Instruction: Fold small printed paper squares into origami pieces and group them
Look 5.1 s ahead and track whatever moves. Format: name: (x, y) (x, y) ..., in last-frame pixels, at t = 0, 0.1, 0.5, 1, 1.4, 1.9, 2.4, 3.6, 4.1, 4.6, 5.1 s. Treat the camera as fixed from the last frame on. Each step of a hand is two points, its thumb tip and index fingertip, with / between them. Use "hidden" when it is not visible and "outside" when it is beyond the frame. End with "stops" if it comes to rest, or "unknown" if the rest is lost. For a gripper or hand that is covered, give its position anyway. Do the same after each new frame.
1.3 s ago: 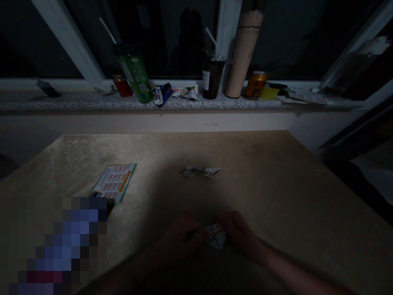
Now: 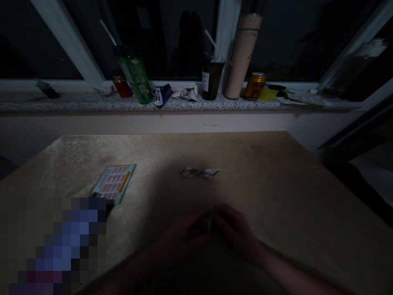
folded printed paper: (211, 221) (209, 224) (211, 219) (212, 218) (210, 217) (209, 215) (205, 217) (199, 211) (203, 216) stops
left hand: (209, 239)/(215, 213) (210, 241)/(216, 213) (212, 238)/(214, 211) (211, 232)/(210, 205) (210, 236)/(209, 204) (211, 230)/(215, 214) (206, 219)/(209, 223) (208, 228)/(208, 213) (209, 228)/(206, 231) (209, 230)/(205, 234) (209, 228)/(204, 234)
right hand: (214, 216)/(209, 216) (213, 217)/(207, 216) (210, 229)/(209, 208) (211, 229)/(207, 207) (211, 228)/(209, 205) (213, 226)/(210, 206) (216, 222)/(207, 207) (217, 229)/(205, 220) (209, 219)/(208, 229) (206, 226)/(204, 236) (208, 220)/(211, 233)

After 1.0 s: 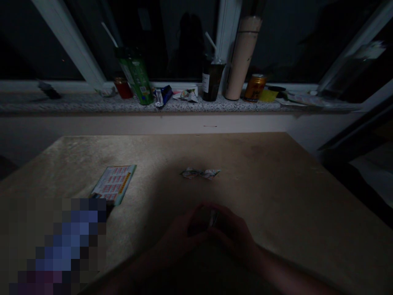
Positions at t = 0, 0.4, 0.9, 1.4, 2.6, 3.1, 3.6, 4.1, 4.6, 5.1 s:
folded printed paper: (212, 219) (210, 218) (210, 216) (205, 218) (199, 212) (203, 217) (203, 220) (203, 219) (205, 217) (209, 225)
left hand: (211, 233)/(210, 206) (211, 237)/(209, 205) (211, 231)/(215, 215) (207, 220)/(209, 225) (208, 229)/(208, 214) (209, 229)/(206, 232) (209, 231)/(205, 235) (209, 229)/(204, 235) (207, 226)/(207, 243) (209, 233)/(208, 247)
right hand: (211, 231)/(208, 208) (212, 229)/(209, 206) (214, 227)/(210, 207) (216, 223)/(207, 208) (217, 230)/(205, 221) (210, 220)/(208, 230) (207, 227)/(204, 237) (208, 221)/(211, 234) (212, 216)/(211, 228) (211, 213)/(214, 228)

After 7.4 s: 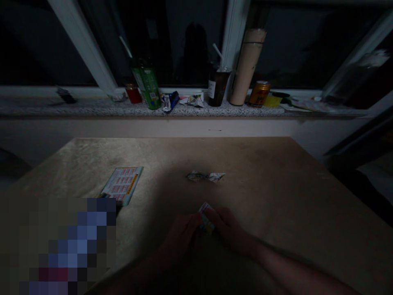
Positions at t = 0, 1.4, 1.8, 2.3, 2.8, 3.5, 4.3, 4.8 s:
folded printed paper: (206, 216) (205, 216) (199, 212) (204, 219) (205, 220) (202, 221) (204, 216) (203, 214)
left hand: (200, 213)/(200, 238) (202, 217)/(199, 234) (208, 222)/(203, 242) (212, 231)/(204, 249) (210, 227)/(200, 247) (197, 210)/(201, 227) (195, 208)/(197, 228) (196, 206)/(196, 227)
right hand: (206, 211)/(206, 229) (201, 229)/(201, 237) (207, 210)/(206, 231) (205, 210)/(205, 226) (204, 212)/(205, 224) (204, 212)/(204, 229) (197, 227)/(203, 241) (202, 216)/(206, 237)

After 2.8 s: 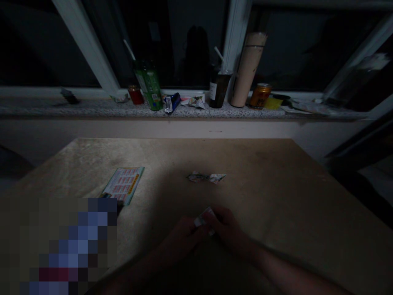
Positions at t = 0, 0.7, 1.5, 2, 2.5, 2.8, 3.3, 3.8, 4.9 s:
folded printed paper: (205, 220) (203, 221) (204, 216) (203, 214) (203, 212) (206, 211) (202, 213) (199, 214) (204, 217)
left hand: (210, 227)/(200, 248) (198, 211)/(202, 228) (196, 208)/(197, 229) (196, 207)/(197, 228) (194, 207)/(193, 227) (197, 208)/(197, 226) (198, 208)/(201, 223) (194, 210)/(195, 217) (195, 211)/(197, 212)
right hand: (204, 212)/(205, 225) (204, 212)/(205, 229) (198, 228)/(204, 242) (203, 217)/(206, 238) (209, 208)/(209, 233) (199, 224)/(200, 239) (198, 234)/(199, 212) (200, 241)/(197, 226) (203, 232)/(202, 223)

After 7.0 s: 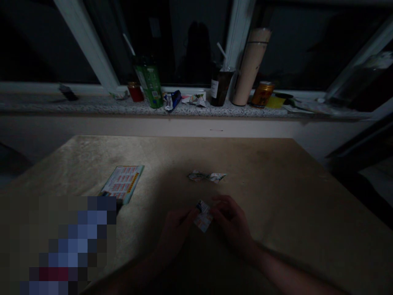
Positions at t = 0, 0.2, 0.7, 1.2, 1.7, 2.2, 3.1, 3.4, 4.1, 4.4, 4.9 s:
folded printed paper: (203, 216) (203, 216) (201, 214) (199, 221) (202, 224) (202, 226) (201, 222) (203, 222) (205, 222) (207, 221) (210, 217)
left hand: (198, 210)/(202, 217) (196, 210)/(200, 203) (195, 207)/(199, 200) (201, 214)/(201, 219) (205, 218)/(206, 224) (207, 220)/(206, 226) (204, 215)/(204, 224) (202, 212)/(205, 221) (201, 212)/(203, 232) (200, 212)/(203, 229) (199, 212)/(199, 225)
right hand: (212, 209)/(212, 203) (211, 210)/(212, 211) (211, 211)/(210, 212) (209, 217)/(206, 219) (209, 217)/(214, 232) (213, 226)/(218, 235) (209, 220)/(214, 233) (210, 219)/(216, 232) (208, 217)/(206, 226) (209, 212)/(208, 223) (213, 208)/(212, 220)

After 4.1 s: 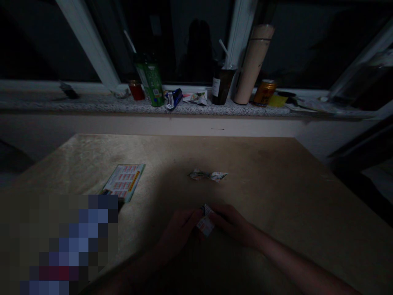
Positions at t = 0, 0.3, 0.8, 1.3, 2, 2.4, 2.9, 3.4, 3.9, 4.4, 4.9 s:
folded printed paper: (206, 220) (208, 220) (211, 216) (213, 219) (209, 227) (210, 232) (208, 235) (209, 231) (205, 220) (209, 218) (211, 219)
left hand: (202, 210)/(204, 231) (202, 210)/(204, 228) (200, 211)/(200, 224) (202, 216)/(203, 231) (206, 222)/(210, 229) (211, 228)/(206, 240) (212, 233)/(210, 242) (211, 228)/(216, 229) (208, 218)/(205, 226) (202, 209)/(198, 231) (205, 213)/(201, 231)
right hand: (210, 216)/(207, 225) (210, 211)/(208, 222) (214, 207)/(213, 218) (212, 208)/(211, 223) (209, 216)/(209, 234) (207, 213)/(212, 228) (204, 220)/(213, 237) (203, 216)/(211, 234) (207, 214)/(209, 233) (211, 208)/(211, 228) (207, 215)/(213, 232)

